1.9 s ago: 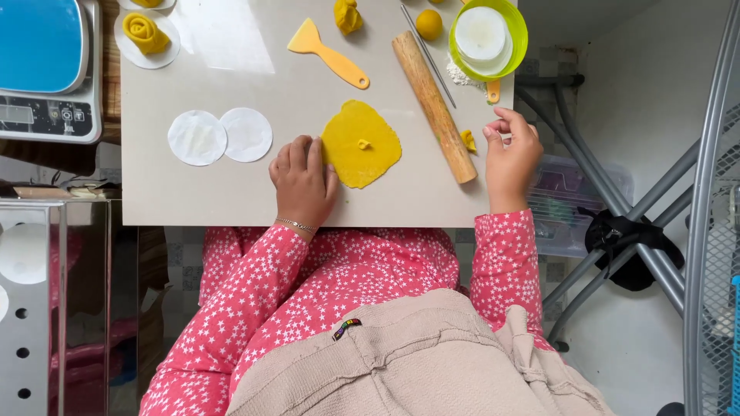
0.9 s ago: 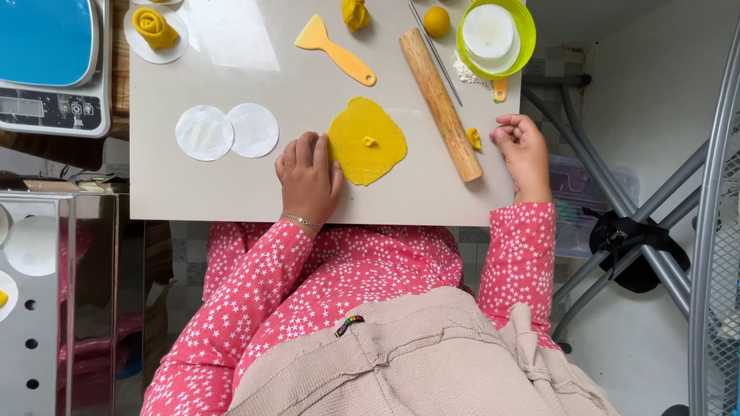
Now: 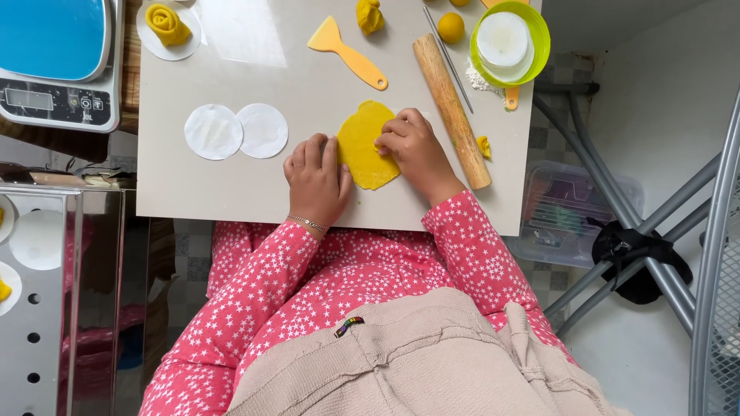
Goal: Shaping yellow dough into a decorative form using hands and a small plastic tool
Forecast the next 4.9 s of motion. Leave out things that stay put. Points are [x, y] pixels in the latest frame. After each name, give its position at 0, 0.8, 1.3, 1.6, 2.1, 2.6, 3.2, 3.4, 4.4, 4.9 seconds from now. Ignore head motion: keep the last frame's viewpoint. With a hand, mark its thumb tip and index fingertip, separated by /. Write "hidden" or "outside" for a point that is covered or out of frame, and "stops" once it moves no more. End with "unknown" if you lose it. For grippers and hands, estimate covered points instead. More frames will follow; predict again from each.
orange plastic dough scraper: [346, 53] [346, 53] [346, 53] [346, 53] [346, 53] [346, 53] [344, 57] [350, 65] [429, 130] [413, 133]
right hand: [378, 145]/[379, 144] [399, 154]/[382, 149] [396, 155]/[375, 145] [408, 151]/[381, 132] [410, 146]/[399, 125] [431, 119]/[455, 96] [366, 78]/[376, 69] [378, 80]/[376, 78] [436, 127]/[431, 121] [417, 127]/[409, 127]

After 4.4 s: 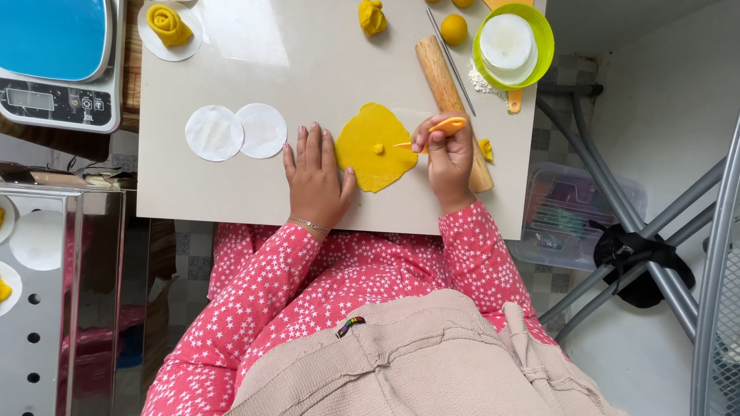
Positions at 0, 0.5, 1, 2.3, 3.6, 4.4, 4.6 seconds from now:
orange plastic dough scraper: [432, 134] [416, 136] [411, 135] [429, 136] [440, 120] [399, 117] [397, 119]
right hand: [439, 131]/[435, 125] [420, 131]/[412, 131] [416, 129]/[407, 130] [435, 128]/[425, 131] [436, 125]/[437, 99] [400, 115]/[401, 99] [397, 115]/[400, 102]

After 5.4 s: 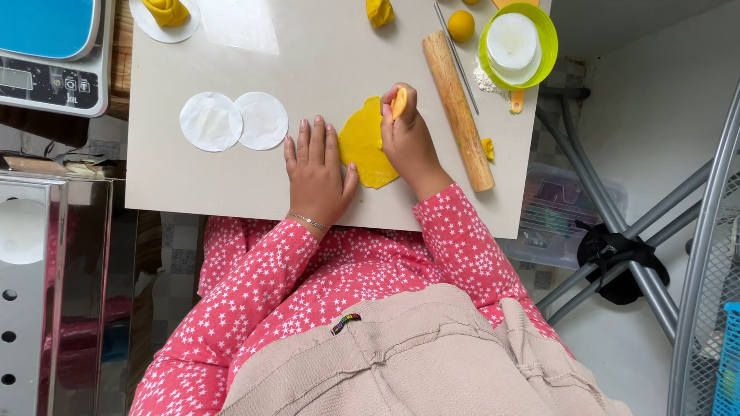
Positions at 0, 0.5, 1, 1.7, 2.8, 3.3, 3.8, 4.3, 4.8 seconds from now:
orange plastic dough scraper: [393, 111] [399, 67] [456, 103] [395, 128] [367, 135] [361, 133] [339, 134] [357, 113] [420, 164]
left hand: [350, 166]/[333, 128] [349, 163]/[331, 127] [350, 164]/[333, 127] [349, 166]/[328, 128] [350, 166]/[327, 129] [349, 166]/[321, 129] [347, 167]/[313, 126] [347, 166]/[307, 121] [351, 168]/[332, 125]
right hand: [388, 108]/[390, 95] [394, 65]/[399, 54] [459, 103]/[458, 91] [401, 124]/[404, 125] [368, 134]/[373, 135] [363, 133]/[370, 132] [338, 136]/[343, 133] [361, 116]/[367, 111] [421, 157]/[425, 148]

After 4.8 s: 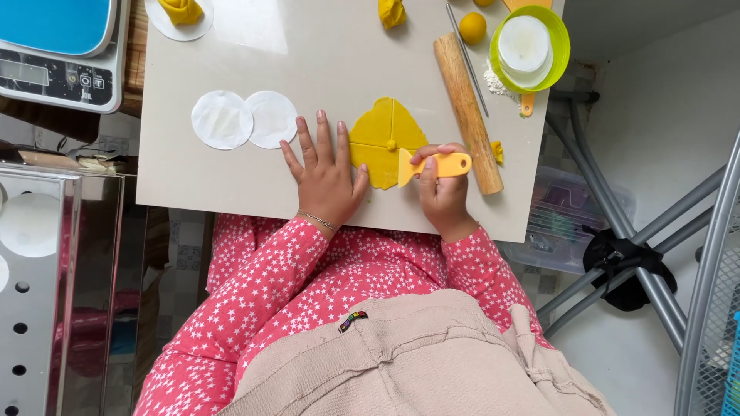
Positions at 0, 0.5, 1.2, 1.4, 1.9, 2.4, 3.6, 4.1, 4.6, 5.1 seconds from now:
orange plastic dough scraper: [431, 165] [420, 166] [408, 165] [410, 169] [399, 210] [434, 213] [448, 161] [449, 165] [452, 154] [455, 139]
right hand: [432, 158]/[437, 149] [419, 159]/[423, 151] [408, 158]/[412, 151] [409, 162]/[412, 155] [400, 200]/[400, 196] [438, 203]/[438, 200] [432, 173]/[434, 164] [437, 179]/[438, 174] [446, 168]/[438, 162] [441, 160]/[438, 140]

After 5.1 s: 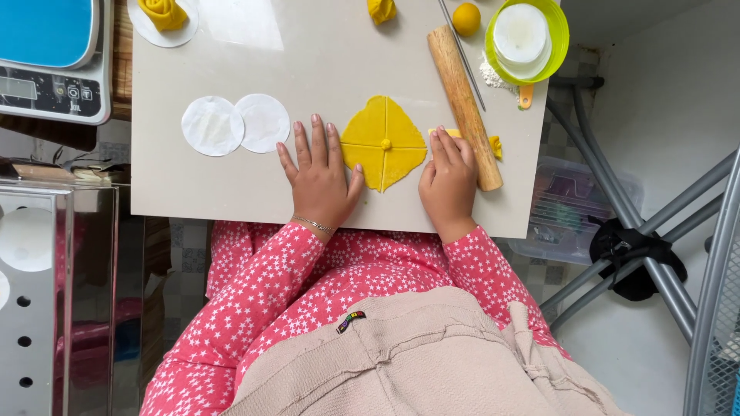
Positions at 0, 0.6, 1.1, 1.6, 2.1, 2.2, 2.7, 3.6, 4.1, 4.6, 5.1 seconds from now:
left hand: [356, 167]/[333, 126] [356, 167]/[333, 126] [356, 168]/[333, 127] [354, 166]/[333, 127] [371, 187]/[375, 162] [379, 192]/[386, 170] [381, 195]/[384, 177] [390, 187]/[381, 171] [393, 180]/[385, 170] [378, 167]/[377, 164] [370, 160]/[370, 150]
right hand: [434, 158]/[430, 137] [427, 170]/[428, 159] [420, 169]/[425, 157] [415, 165]/[423, 153] [410, 160]/[422, 154] [412, 156]/[421, 153] [412, 155]/[421, 148] [416, 149]/[420, 144] [413, 150]/[418, 143] [419, 151]/[415, 139] [412, 154]/[413, 141]

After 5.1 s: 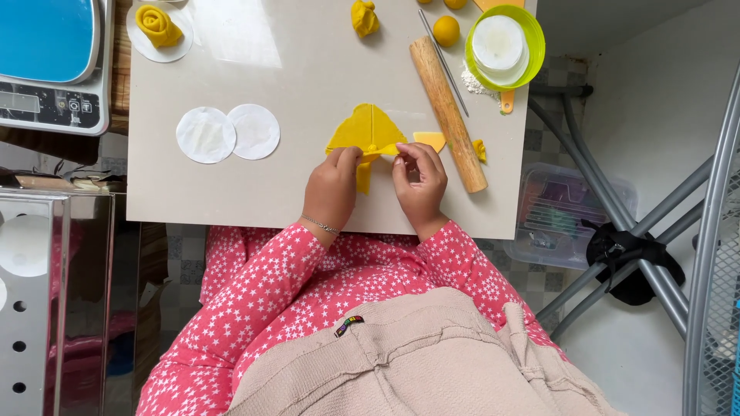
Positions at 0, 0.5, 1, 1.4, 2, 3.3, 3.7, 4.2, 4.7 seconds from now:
left hand: [358, 165]/[358, 156] [356, 159]/[357, 148] [355, 151]/[358, 142] [353, 152]/[360, 148] [352, 150]/[357, 148] [353, 160]/[361, 152] [353, 158]/[361, 150] [357, 154]/[364, 145] [356, 153]/[363, 141]

